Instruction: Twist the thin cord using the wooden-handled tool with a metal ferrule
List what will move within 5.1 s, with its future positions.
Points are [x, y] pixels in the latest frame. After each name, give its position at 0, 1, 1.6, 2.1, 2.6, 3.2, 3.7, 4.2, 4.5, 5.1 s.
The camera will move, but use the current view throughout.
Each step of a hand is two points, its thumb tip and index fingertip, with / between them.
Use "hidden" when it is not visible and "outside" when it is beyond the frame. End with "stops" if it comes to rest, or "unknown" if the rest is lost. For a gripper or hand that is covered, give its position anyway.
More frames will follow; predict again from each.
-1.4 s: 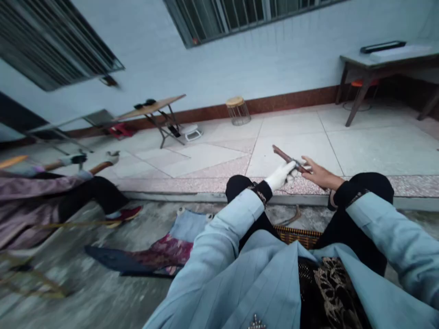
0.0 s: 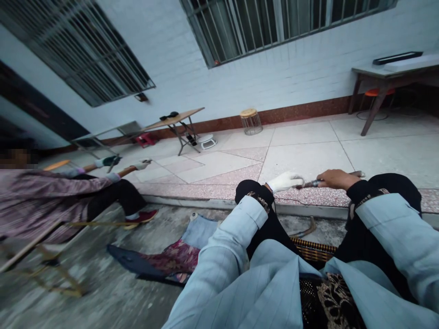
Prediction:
wooden-handled tool with metal ferrule: [317, 184] [316, 200] [324, 176] [322, 165] [320, 200] [326, 164] [322, 189] [322, 190] [321, 180] [325, 192]
left hand: [305, 184]/[303, 186] [312, 185]/[309, 188] [313, 192]/[313, 195] [314, 184]/[314, 189] [312, 194]/[314, 195] [320, 197]/[316, 199] [315, 188]/[313, 192] [317, 199]/[312, 200] [316, 188]/[317, 191] [316, 188]/[314, 191]
right hand: [317, 186]/[318, 186] [322, 203]/[322, 204] [323, 180]/[326, 180] [321, 166]/[326, 173] [322, 201]/[325, 201] [324, 167]/[328, 170] [326, 191]/[324, 193] [324, 193]/[323, 191] [323, 183]/[318, 183] [326, 194]/[325, 191]

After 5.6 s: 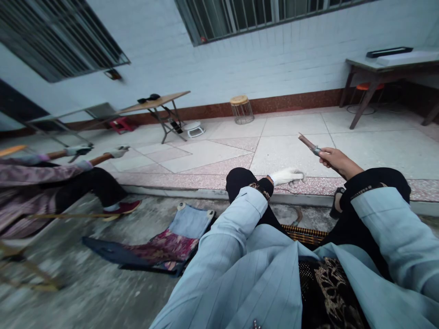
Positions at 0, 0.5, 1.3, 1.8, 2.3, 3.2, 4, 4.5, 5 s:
wooden-handled tool with metal ferrule: [317, 151] [312, 194] [312, 187] [315, 156] [312, 168] [308, 173] [303, 184] [308, 151] [307, 175]
left hand: [306, 177]/[305, 182] [302, 180]/[300, 182] [306, 177]/[303, 181] [308, 183]/[304, 186] [304, 176]/[302, 180] [302, 172]/[303, 176] [296, 171]/[296, 175] stops
right hand: [316, 153]/[317, 154] [315, 193]/[312, 193] [313, 190]/[315, 190] [315, 158]/[316, 159] [313, 168]/[313, 171] [311, 177]/[307, 177] [307, 185]/[303, 184] [309, 154]/[309, 155] [311, 176]/[304, 177]

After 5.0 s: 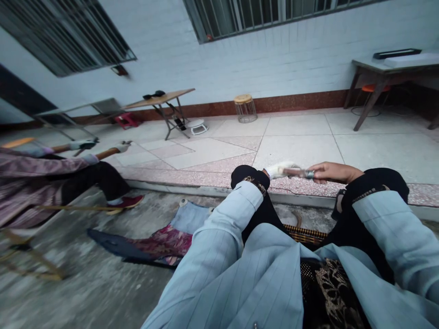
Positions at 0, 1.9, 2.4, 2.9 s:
wooden-handled tool with metal ferrule: [309, 175] [310, 172] [312, 166] [314, 159]
right hand: [313, 177]/[307, 177] [314, 175]/[307, 175] [314, 168]/[314, 166] [316, 162]/[311, 161]

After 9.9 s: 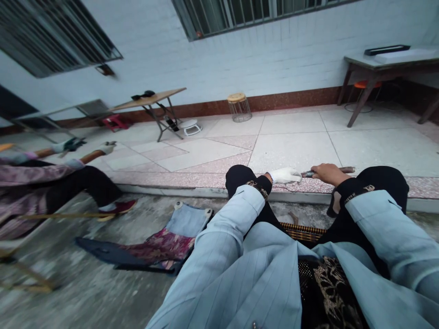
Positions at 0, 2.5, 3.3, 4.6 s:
wooden-handled tool with metal ferrule: [311, 174] [314, 159] [321, 148] [312, 173]
right hand: [313, 176]/[312, 173] [314, 163]/[315, 161] [320, 150]/[320, 152] [313, 176]/[313, 173]

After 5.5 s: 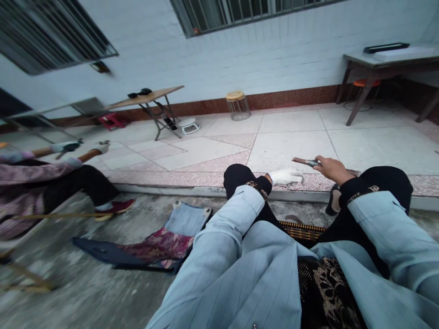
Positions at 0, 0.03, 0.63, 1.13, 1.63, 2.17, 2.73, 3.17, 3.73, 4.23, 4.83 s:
wooden-handled tool with metal ferrule: [312, 164] [313, 165] [312, 157] [313, 179] [310, 182] [309, 156] [303, 148] [305, 170] [313, 139] [311, 164] [311, 148]
right hand: [314, 167]/[316, 162] [314, 170]/[316, 165] [314, 160]/[311, 160] [316, 181]/[314, 177] [316, 183]/[308, 181] [309, 158]/[311, 155] [305, 152]/[303, 153] [306, 171]/[306, 168] [312, 141]/[312, 143] [312, 166]/[313, 164] [311, 150]/[313, 150]

